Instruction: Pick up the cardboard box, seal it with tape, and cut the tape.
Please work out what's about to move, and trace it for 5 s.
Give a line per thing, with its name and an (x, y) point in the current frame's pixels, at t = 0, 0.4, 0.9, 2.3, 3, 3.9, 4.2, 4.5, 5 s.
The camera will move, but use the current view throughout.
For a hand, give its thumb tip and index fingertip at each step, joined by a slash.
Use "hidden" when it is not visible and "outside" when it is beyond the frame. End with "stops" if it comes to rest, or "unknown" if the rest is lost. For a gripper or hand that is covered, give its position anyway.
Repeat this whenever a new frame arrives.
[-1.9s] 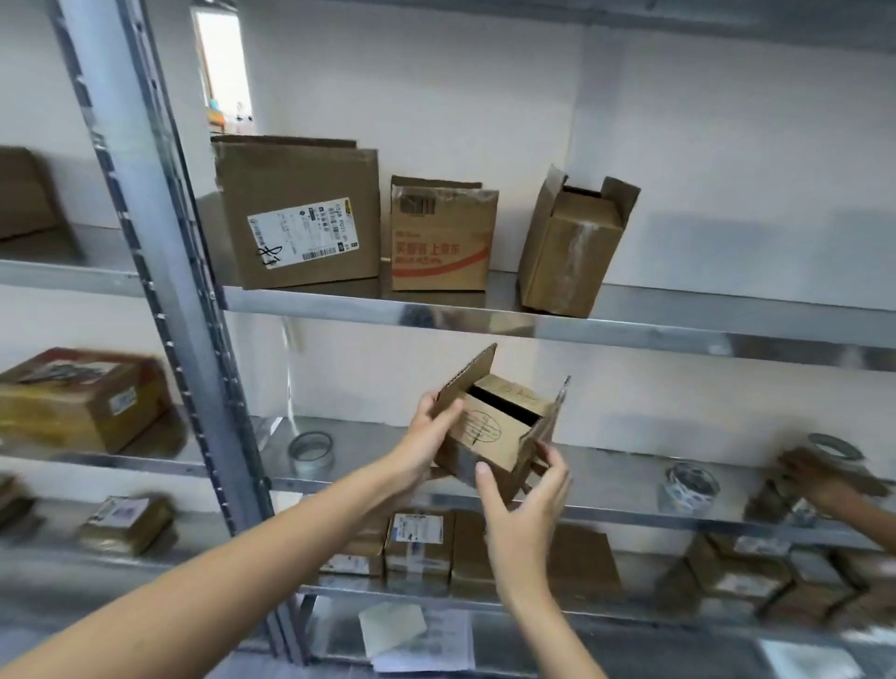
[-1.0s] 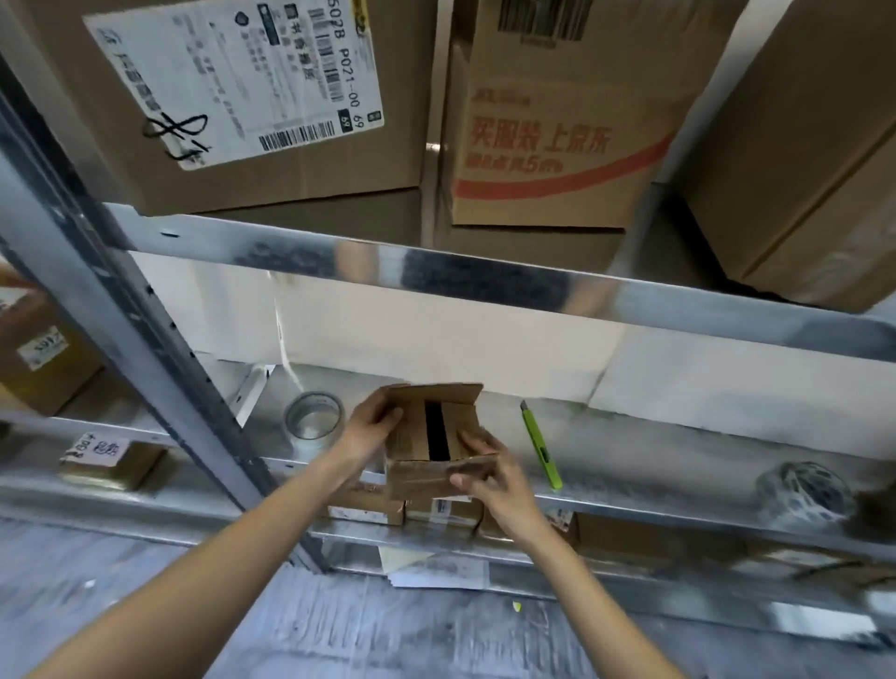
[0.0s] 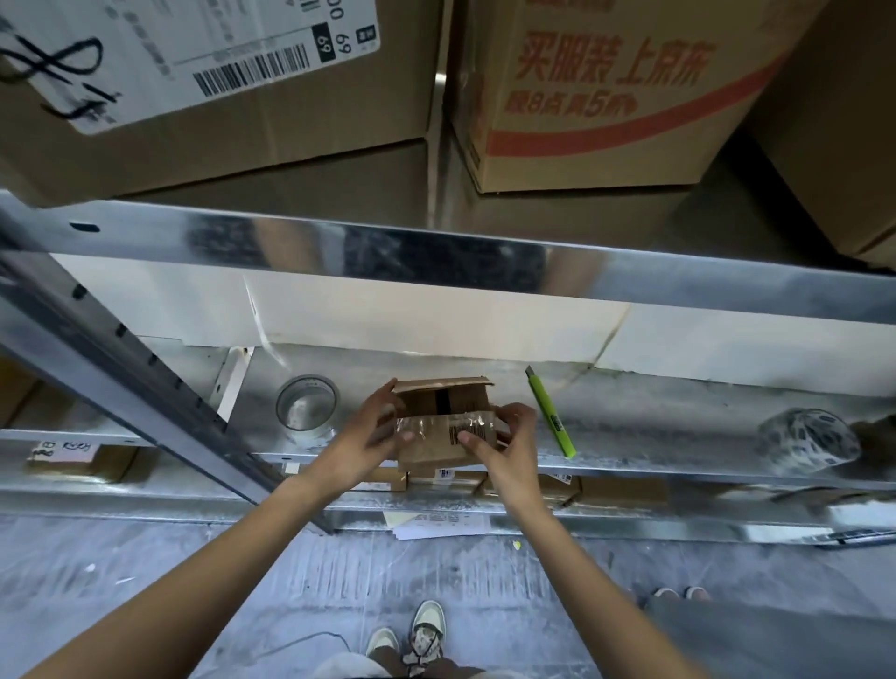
roll of clear tape: (307, 407) (307, 407) (307, 401) (457, 393) (454, 390) (467, 400) (476, 391) (476, 394) (464, 387)
left hand: (420, 432)/(409, 396) (410, 430)/(394, 380) (344, 439)/(339, 403) (464, 410)/(468, 374) (467, 403)/(469, 366) (477, 439)/(438, 356) (469, 392)/(483, 393) (475, 411)/(488, 390) (472, 418)/(477, 410)
right hand: (460, 432)/(494, 403) (457, 430)/(488, 352) (460, 429)/(456, 415) (476, 401)/(466, 373) (477, 400)/(474, 362) (493, 394)/(487, 379) (491, 396)/(485, 379) (493, 386)/(486, 363) (491, 380)/(490, 364)

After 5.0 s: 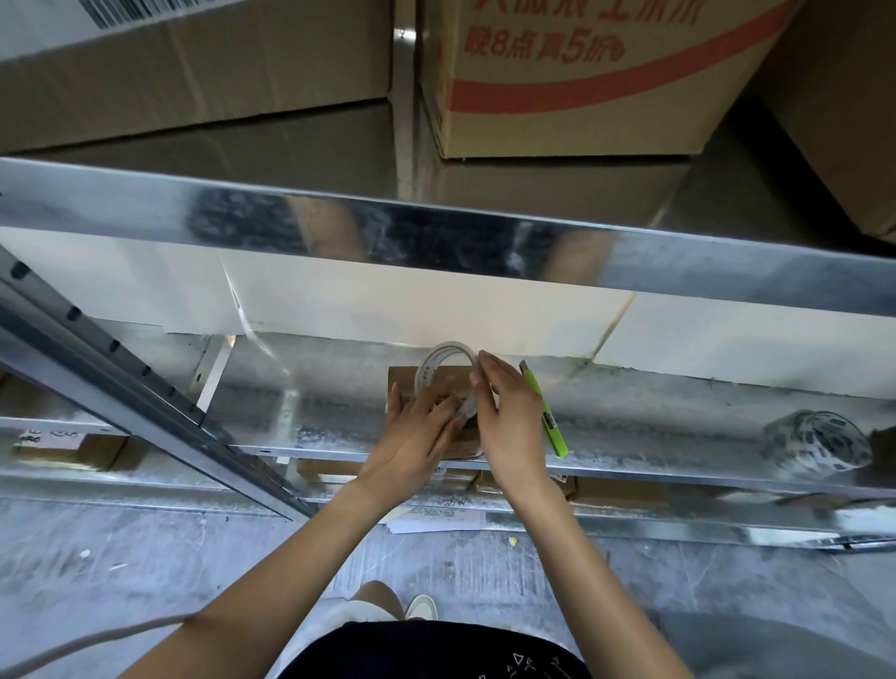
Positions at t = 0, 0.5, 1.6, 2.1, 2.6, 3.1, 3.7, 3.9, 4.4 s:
roll of clear tape: (449, 381) (451, 394) (457, 387) (461, 387) (431, 375) (439, 385) (449, 387) stops
left hand: (456, 414)/(464, 406) (453, 417)/(463, 412) (447, 393)/(456, 378) (451, 392)/(458, 381) (432, 377)/(422, 368) (414, 379)/(408, 383) (417, 388)/(424, 372) (414, 388)/(422, 370) (423, 391)/(421, 370)
right hand: (477, 375)/(477, 357) (483, 371)/(481, 370) (487, 389)/(488, 392) (492, 387)/(495, 378) (483, 386)/(478, 381) (506, 393)/(507, 392) (499, 400)/(499, 400) (498, 398)/(496, 399) (493, 409)/(489, 405)

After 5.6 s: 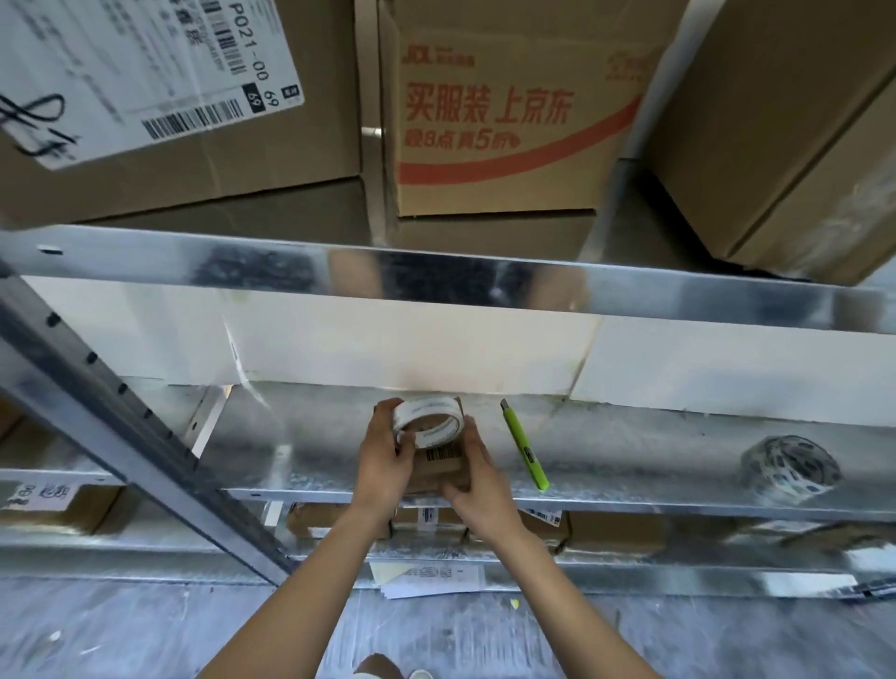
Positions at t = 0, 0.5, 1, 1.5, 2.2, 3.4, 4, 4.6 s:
small cardboard box: (434, 451) (427, 449) (425, 448) (424, 446) (422, 436) (443, 431) (439, 436) (430, 443)
roll of clear tape: (427, 421) (415, 418) (411, 421) (344, 444) (348, 441) (399, 399) (426, 400) (425, 407)
left hand: (409, 429)/(405, 403) (386, 423)/(384, 421) (375, 426)/(371, 425) (303, 457)/(313, 431) (330, 446)/(307, 416) (368, 408)/(368, 415) (425, 407)/(425, 410) (395, 411)/(392, 402)
right hand: (438, 482)/(464, 415) (438, 478)/(468, 414) (423, 489)/(450, 421) (427, 507)/(452, 435) (371, 471)/(406, 439) (414, 445)/(461, 389) (457, 433)/(478, 408) (466, 438)/(470, 407)

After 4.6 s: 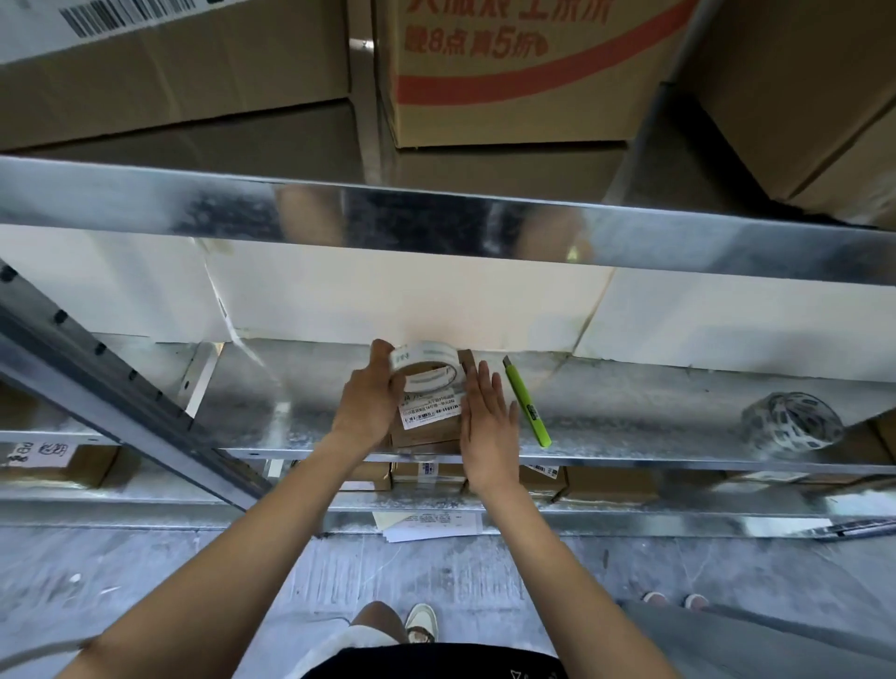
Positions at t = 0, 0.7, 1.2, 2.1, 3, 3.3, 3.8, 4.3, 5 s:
small cardboard box: (431, 403) (430, 402) (428, 401) (426, 396) (425, 387) (426, 382) (432, 384) stops
roll of clear tape: (426, 367) (381, 373) (380, 375) (343, 403) (415, 343) (382, 352) (383, 413) (407, 445) (409, 450)
left hand: (395, 370)/(391, 362) (346, 377)/(350, 351) (349, 384)/(351, 381) (344, 411)/(347, 416) (384, 349)/(390, 354) (351, 358)/(362, 365) (383, 413)/(358, 382) (429, 409)/(439, 360) (429, 420)/(433, 365)
right hand: (467, 398)/(472, 365) (459, 399)/(462, 365) (428, 406)/(438, 393) (370, 431)/(402, 381) (400, 397)/(439, 355) (405, 398)/(443, 346) (426, 398)/(451, 345) (448, 392)/(444, 338) (527, 402)/(526, 405)

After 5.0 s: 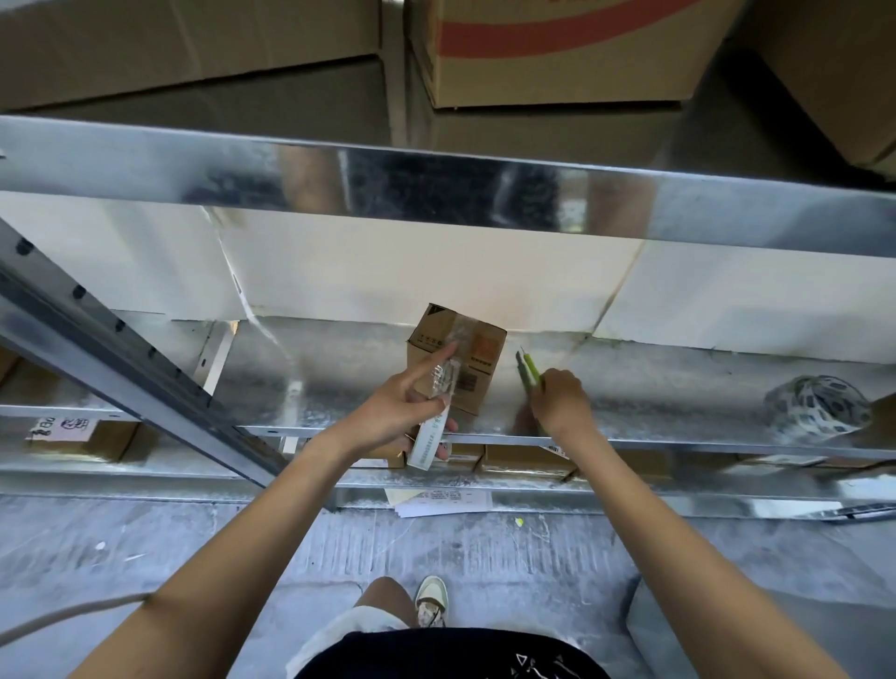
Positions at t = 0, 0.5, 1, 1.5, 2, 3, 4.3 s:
small cardboard box: (456, 360) (456, 362) (456, 361) (457, 358) (455, 362) (448, 361) (461, 378)
roll of clear tape: (430, 430) (430, 434) (428, 433) (401, 436) (401, 423) (317, 376) (315, 379)
green utility knife: (532, 378) (480, 393) (469, 392) (469, 395) (555, 384) stops
left hand: (450, 401)/(453, 345) (454, 403)/(455, 343) (452, 404)/(456, 343) (435, 402)/(455, 337) (428, 406)/(417, 321) (334, 386)/(322, 338) (416, 372)/(416, 343)
right hand: (547, 383)/(546, 386) (492, 396)/(481, 388) (481, 393)/(480, 395) (505, 402)/(489, 397) (578, 398)/(572, 397) (434, 368)/(475, 305) (419, 392)/(416, 358)

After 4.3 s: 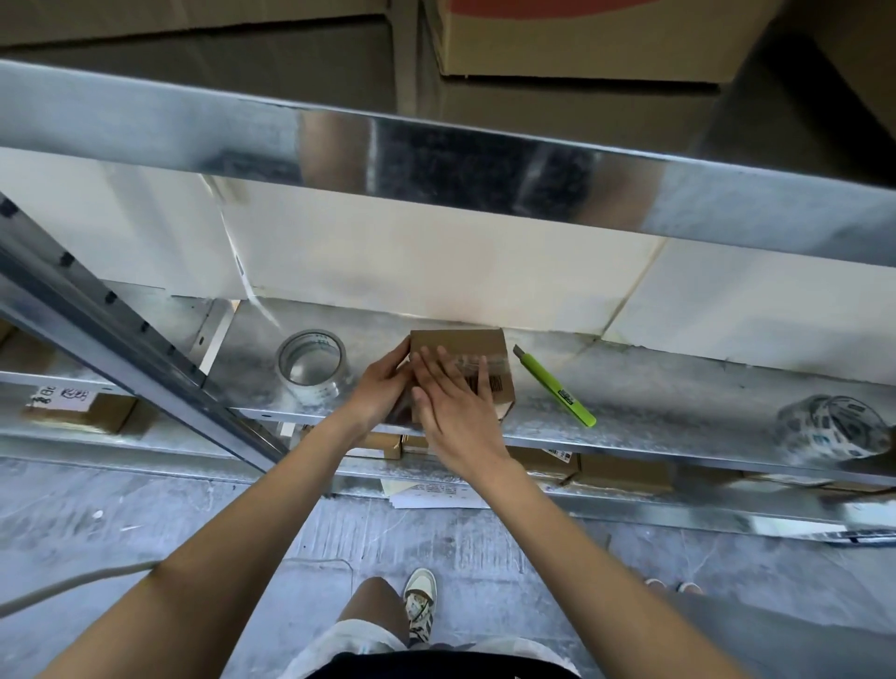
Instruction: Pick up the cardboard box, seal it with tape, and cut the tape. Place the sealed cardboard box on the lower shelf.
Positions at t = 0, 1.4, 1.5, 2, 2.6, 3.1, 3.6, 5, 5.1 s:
small cardboard box: (461, 374) (452, 375) (449, 374) (464, 378) (460, 380) (457, 384) (385, 494) (347, 408) (349, 403)
left hand: (415, 365)/(417, 335) (431, 436)/(412, 337) (432, 437)/(413, 329) (424, 406)/(421, 325) (443, 424)/(429, 328) (450, 440)/(439, 360) (331, 484)/(342, 450) (307, 400)/(323, 396) (310, 397)/(327, 392)
right hand: (416, 386)/(416, 351) (488, 423)/(499, 365) (487, 416)/(500, 362) (417, 388)/(422, 349) (496, 402)/(499, 360) (499, 394)/(501, 374) (429, 509)/(445, 477) (375, 413)/(385, 408) (374, 407)/(385, 403)

